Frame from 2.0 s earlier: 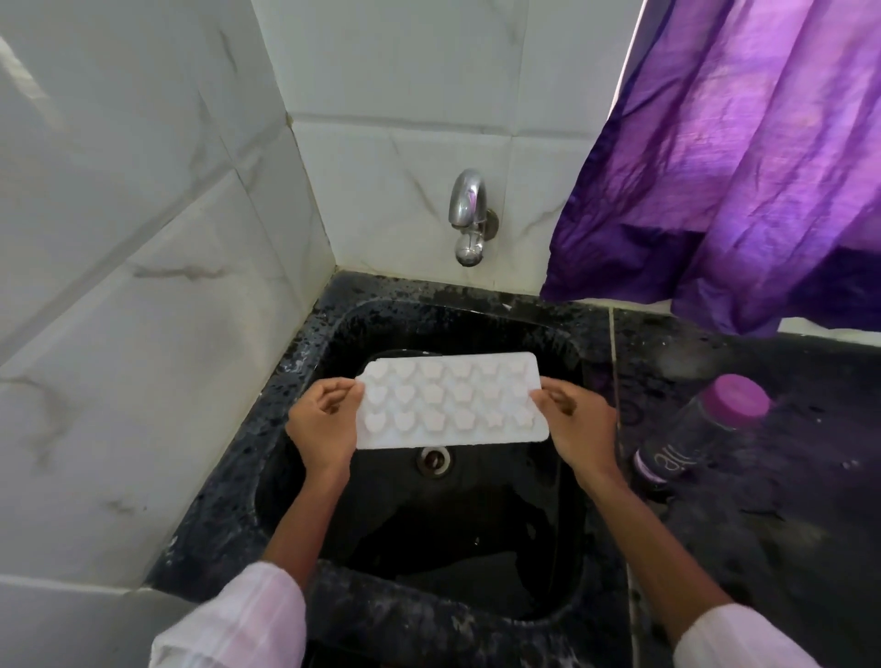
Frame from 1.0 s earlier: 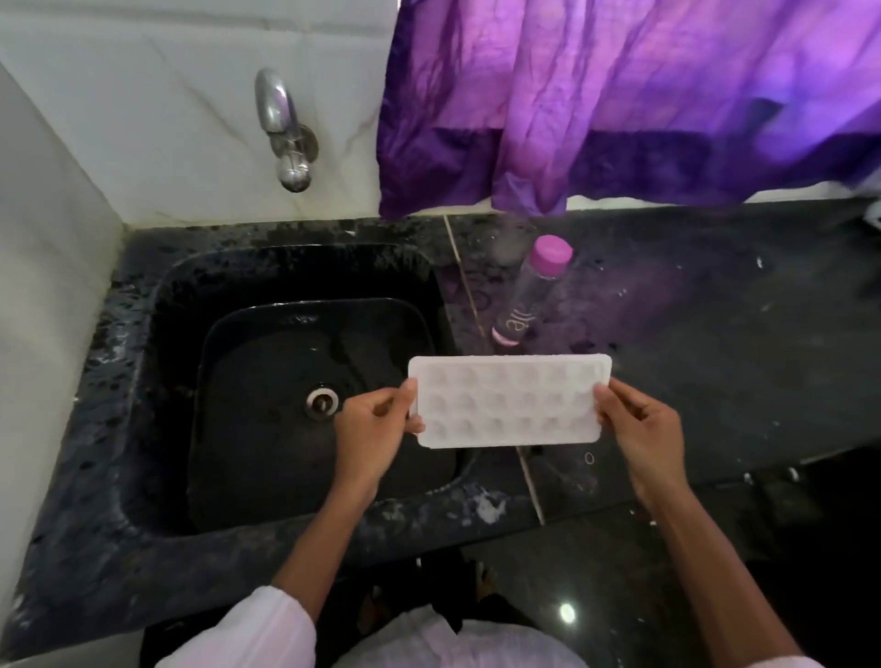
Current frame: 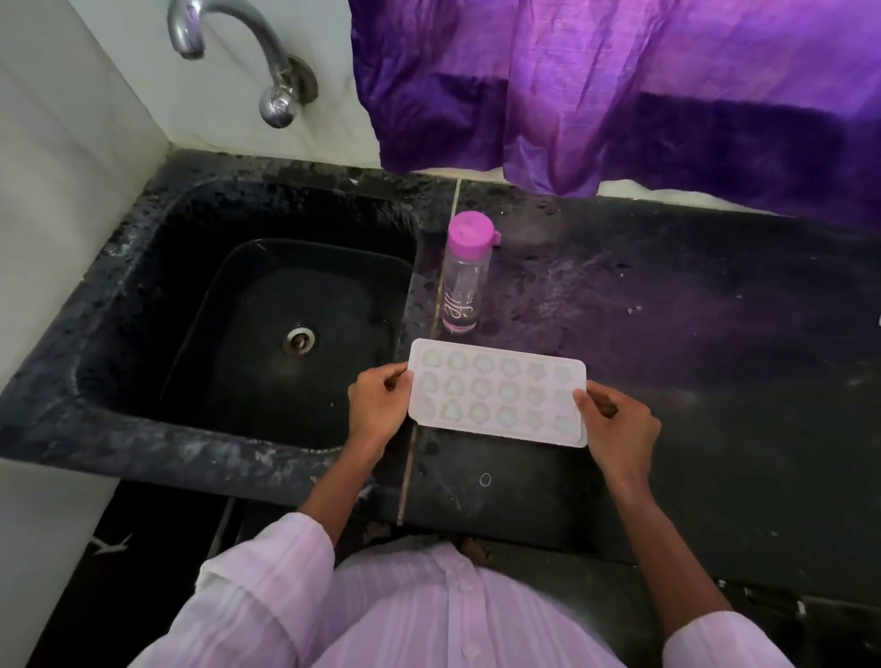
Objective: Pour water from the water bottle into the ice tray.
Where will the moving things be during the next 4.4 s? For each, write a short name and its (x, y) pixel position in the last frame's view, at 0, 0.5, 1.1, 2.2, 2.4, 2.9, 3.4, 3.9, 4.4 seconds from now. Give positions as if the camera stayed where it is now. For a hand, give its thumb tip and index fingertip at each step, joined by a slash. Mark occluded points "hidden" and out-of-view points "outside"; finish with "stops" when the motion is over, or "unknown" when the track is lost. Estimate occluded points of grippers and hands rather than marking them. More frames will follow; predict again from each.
purple bottle cap: (471, 234) (471, 234) (472, 234) (481, 237) (481, 236) (491, 236) (475, 234) stops
left hand: (407, 373)/(413, 363) (400, 368)/(403, 361) (460, 238)/(454, 192) (481, 249)/(475, 209) (484, 250)/(477, 208) (505, 224)/(476, 214) (473, 269)/(506, 208) (469, 271)/(480, 204) (482, 271)/(483, 205)
right hand: (579, 392)/(587, 382) (572, 390)/(589, 378) (447, 289)/(486, 241) (458, 270)/(473, 247) (456, 273)/(471, 254) (443, 274)/(476, 241) (442, 275)/(473, 247) stops

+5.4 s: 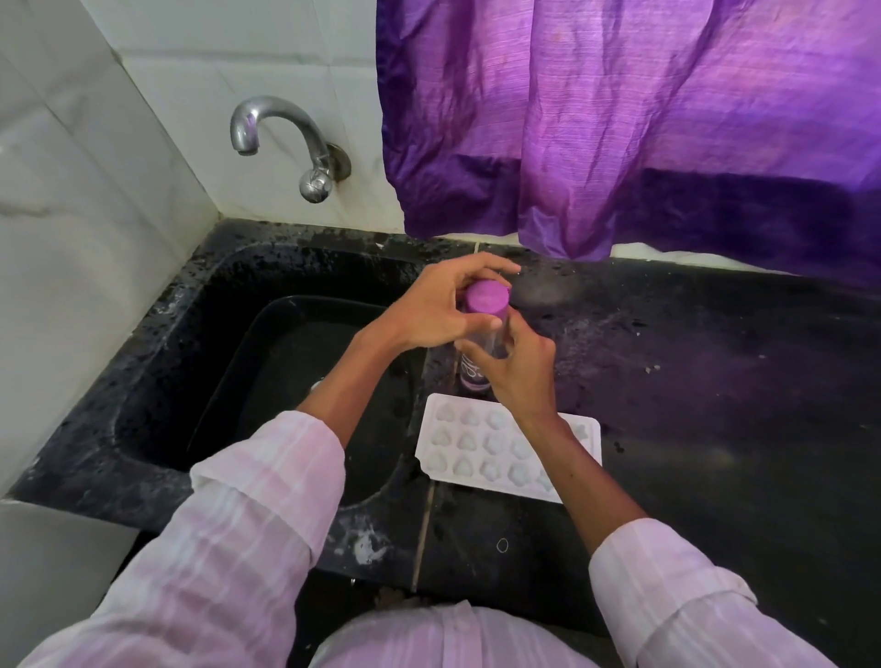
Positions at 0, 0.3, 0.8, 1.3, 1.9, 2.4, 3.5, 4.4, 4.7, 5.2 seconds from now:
white ice tray: (507, 449) (507, 449) (507, 449) (507, 449) (507, 449) (507, 449) (499, 446) (493, 439) (484, 406) (473, 363)
clear water bottle: (480, 344) (482, 343) (481, 344) (483, 346) (481, 339) (490, 337) (489, 406) (478, 434) (473, 432) (478, 441)
purple bottle cap: (486, 298) (488, 294) (489, 294) (488, 297) (464, 248) (447, 319) (457, 356) stops
left hand: (500, 329)/(512, 272) (529, 311)/(492, 280) (521, 314)/(489, 285) (512, 333)/(507, 283) (487, 260)/(469, 238) (460, 331)/(440, 306) (432, 395)/(427, 393) (424, 399)/(422, 407) (407, 385)/(408, 392) (388, 368)/(389, 375)
right hand: (458, 338)/(488, 310) (461, 340)/(490, 327) (458, 338)/(488, 324) (460, 338)/(485, 316) (457, 341)/(489, 307) (465, 341)/(493, 307) (463, 420)/(490, 369) (448, 443)/(477, 393) (442, 440)/(471, 388) (441, 441)/(473, 394)

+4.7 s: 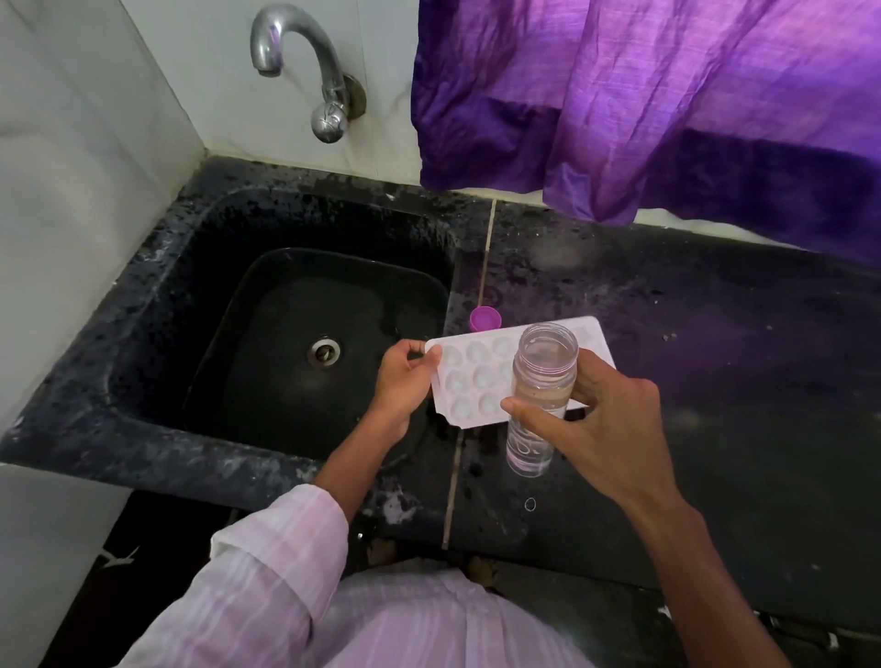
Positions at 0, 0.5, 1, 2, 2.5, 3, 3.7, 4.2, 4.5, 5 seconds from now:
white ice tray: (518, 370) (512, 326) (514, 341) (521, 356) (520, 358) (518, 361) (512, 371) (509, 376) (506, 377) (502, 383)
clear water bottle: (538, 398) (534, 406) (536, 421) (531, 423) (531, 424) (538, 424) (557, 427) (572, 429) (577, 429) (587, 436)
left hand: (435, 347)/(435, 354) (417, 329)/(418, 336) (424, 343)/(424, 350) (432, 353)/(432, 356) (433, 354)/(431, 356) (430, 355)/(429, 358) (425, 358)/(426, 362) (422, 360)/(423, 365) (420, 360)/(421, 364) (414, 364)/(416, 369)
right hand: (509, 406)/(531, 352) (501, 407)/(524, 359) (490, 409)/(515, 365) (486, 409)/(507, 366) (485, 405)/(505, 370) (488, 403)/(511, 369) (506, 403)/(534, 364) (516, 401)/(550, 352) (526, 400)/(558, 357) (535, 400)/(568, 369)

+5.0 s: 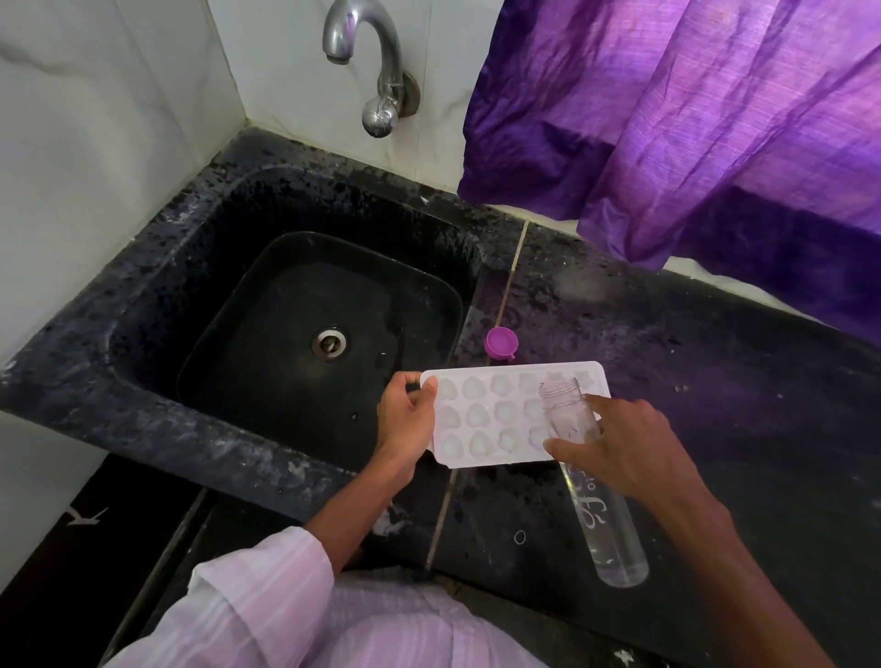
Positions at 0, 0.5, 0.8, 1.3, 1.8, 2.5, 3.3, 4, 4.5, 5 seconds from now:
white ice tray: (518, 413) (514, 416) (510, 416) (504, 417) (498, 416) (492, 407) (495, 408) (500, 408) stops
clear water bottle: (593, 481) (601, 484) (606, 484) (614, 482) (622, 484) (622, 501) (605, 513) (585, 514) (573, 515) (558, 522)
left hand: (428, 376)/(428, 381) (424, 377)/(423, 382) (420, 379)/(419, 382) (412, 381)/(413, 384) (407, 381)/(407, 385) (400, 379)/(400, 380) (402, 379)/(404, 383) stops
right hand: (547, 436)/(583, 408) (555, 437)/(590, 407) (559, 434)/(590, 414) (572, 433)/(601, 419) (576, 433)/(605, 415) (576, 445)/(598, 432) (558, 458)/(583, 448) (534, 461)/(563, 447) (523, 461)/(552, 448) (510, 467)/(535, 452)

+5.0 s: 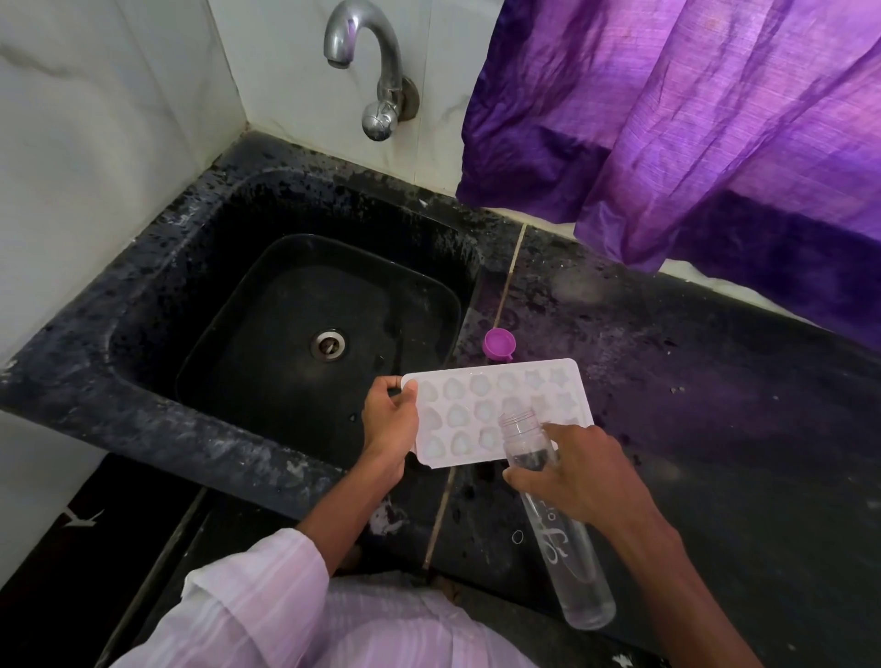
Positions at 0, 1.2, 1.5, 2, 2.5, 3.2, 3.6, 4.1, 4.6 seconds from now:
clear water bottle: (555, 521) (525, 535) (523, 543) (534, 555) (550, 552) (579, 551) (583, 548) (600, 546) (615, 546)
right hand: (507, 465)/(532, 452) (470, 483)/(500, 453) (468, 492)/(496, 463) (480, 500)/(510, 477) (497, 498)/(530, 481) (528, 493)/(565, 492) (535, 490)/(567, 488) (551, 487)/(587, 492) (565, 486)/(604, 497)

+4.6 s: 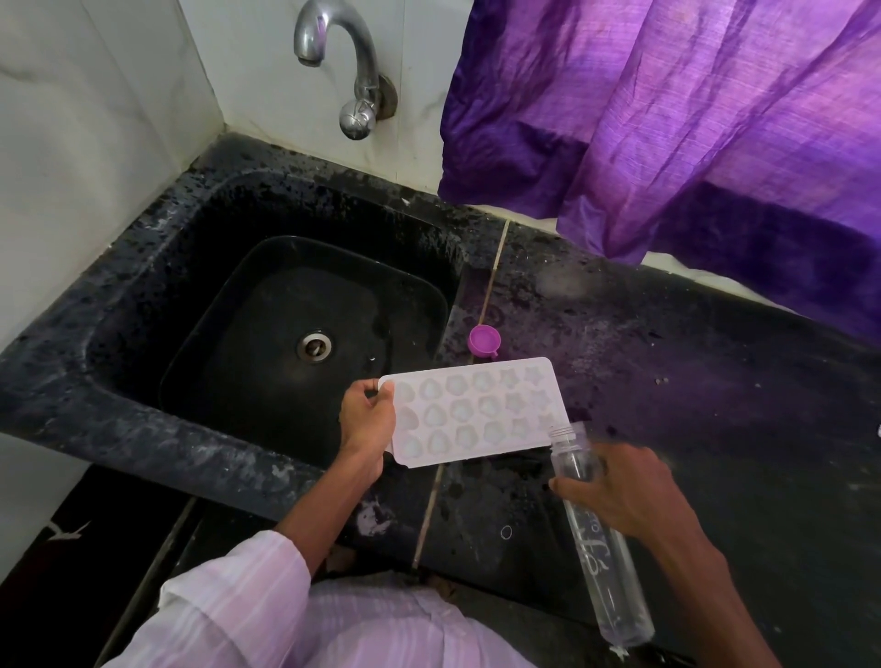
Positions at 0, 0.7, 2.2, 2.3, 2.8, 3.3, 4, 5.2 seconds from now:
white ice tray: (476, 410) (476, 420) (487, 428) stops
clear water bottle: (600, 537) (644, 392) (566, 308) (566, 308) (566, 308) (566, 308) (570, 323) (567, 322)
purple bottle cap: (483, 340) (483, 340) (483, 340) (483, 340) (540, 304) (634, 243) (596, 277) (595, 273)
left hand: (382, 382)/(382, 385) (386, 390)/(386, 393) (424, 334)/(416, 310) (448, 313)/(450, 284) (490, 291)/(502, 255) (560, 282)/(545, 231) (596, 304)/(579, 272) (596, 318)/(582, 279)
right hand: (551, 480)/(590, 489) (614, 388)/(645, 357) (539, 319)/(585, 304) (501, 338)/(510, 325) (476, 343)/(468, 328) (611, 241)/(654, 231) (576, 298)/(586, 248) (566, 289)/(572, 256)

